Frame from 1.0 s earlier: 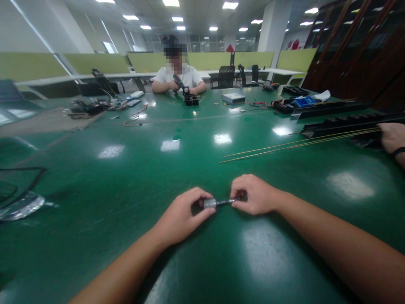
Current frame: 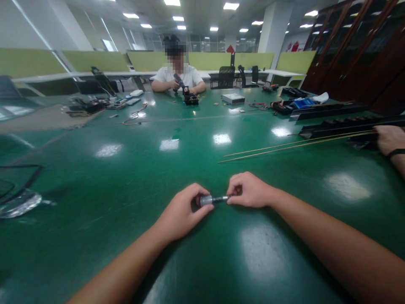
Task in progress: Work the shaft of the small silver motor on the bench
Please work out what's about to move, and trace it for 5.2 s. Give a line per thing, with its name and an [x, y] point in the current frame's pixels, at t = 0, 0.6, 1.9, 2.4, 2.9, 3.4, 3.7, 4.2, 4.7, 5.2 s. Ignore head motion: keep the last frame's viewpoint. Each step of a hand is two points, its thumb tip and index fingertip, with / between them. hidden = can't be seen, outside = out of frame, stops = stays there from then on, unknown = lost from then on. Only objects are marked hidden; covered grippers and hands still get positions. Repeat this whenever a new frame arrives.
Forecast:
left hand: [212, 207]/[210, 201] [211, 206]/[213, 202] [209, 212]/[207, 204] [208, 213]/[208, 204] [208, 211]/[206, 204] [210, 210]/[207, 203] [209, 210]/[207, 203] [210, 211]/[207, 205] [212, 215]/[209, 207] [213, 210]/[212, 206]
right hand: [229, 204]/[231, 201] [220, 209]/[218, 203] [217, 209]/[214, 206] [218, 211]/[214, 207] [220, 212]/[216, 206] [222, 209]/[222, 205] [223, 208]/[225, 205] [235, 204]/[237, 202] [220, 211]/[221, 207] [219, 213]/[219, 209]

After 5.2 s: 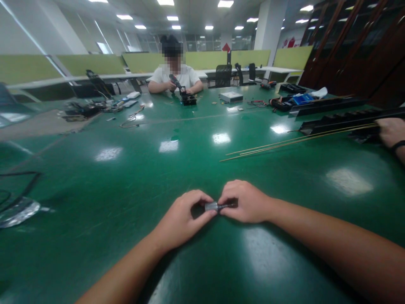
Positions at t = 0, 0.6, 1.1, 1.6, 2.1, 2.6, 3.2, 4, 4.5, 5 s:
right hand: [222, 213]/[221, 210] [222, 211]/[219, 208] [227, 211]/[228, 207] [236, 204]/[236, 202] [239, 201]/[240, 199] [231, 208]/[233, 205] [220, 215]/[220, 207] [223, 213]/[220, 210] stops

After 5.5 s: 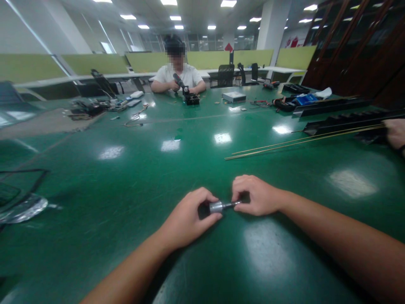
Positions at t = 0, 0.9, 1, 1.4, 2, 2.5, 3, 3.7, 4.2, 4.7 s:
right hand: [236, 209]/[236, 206] [224, 210]/[225, 208] [224, 212]/[223, 209] [225, 211]/[223, 208] [229, 211]/[230, 207] [230, 211]/[231, 207] [242, 206]/[243, 204] [228, 212]/[230, 210] [226, 213]/[226, 207] [230, 212]/[226, 209]

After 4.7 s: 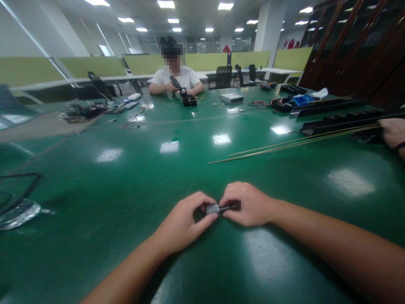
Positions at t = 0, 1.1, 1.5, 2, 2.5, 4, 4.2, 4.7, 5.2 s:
right hand: [226, 216]/[222, 212] [229, 214]/[222, 212] [228, 215]/[223, 212] [227, 215]/[223, 212] [233, 214]/[230, 212] [223, 214]/[221, 210] [223, 214]/[221, 211] [230, 213]/[228, 210] [243, 206]/[242, 204]

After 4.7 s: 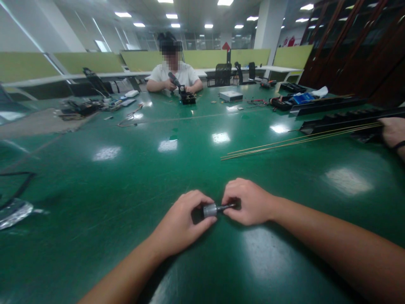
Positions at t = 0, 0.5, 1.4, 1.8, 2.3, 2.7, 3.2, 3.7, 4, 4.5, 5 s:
right hand: [228, 212]/[226, 210] [241, 206]/[241, 204] [220, 214]/[220, 211] [220, 213]/[219, 209] [221, 214]/[221, 211] [228, 212]/[227, 209] [237, 208]/[236, 207] [241, 206]/[241, 204] [242, 207]/[240, 204] [241, 207]/[240, 204] [234, 211]/[234, 207]

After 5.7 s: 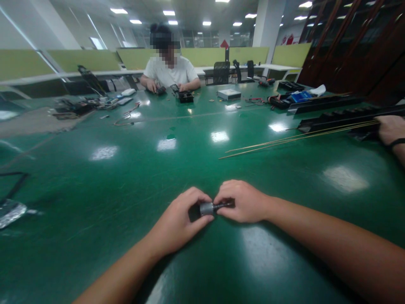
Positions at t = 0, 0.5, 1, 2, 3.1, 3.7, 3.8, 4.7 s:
right hand: [221, 212]/[215, 209] [220, 211]/[217, 208] [220, 211]/[216, 209] [220, 213]/[217, 209] [238, 203]/[239, 201] [226, 209]/[227, 206] [218, 213]/[219, 209] [217, 211]/[214, 208]

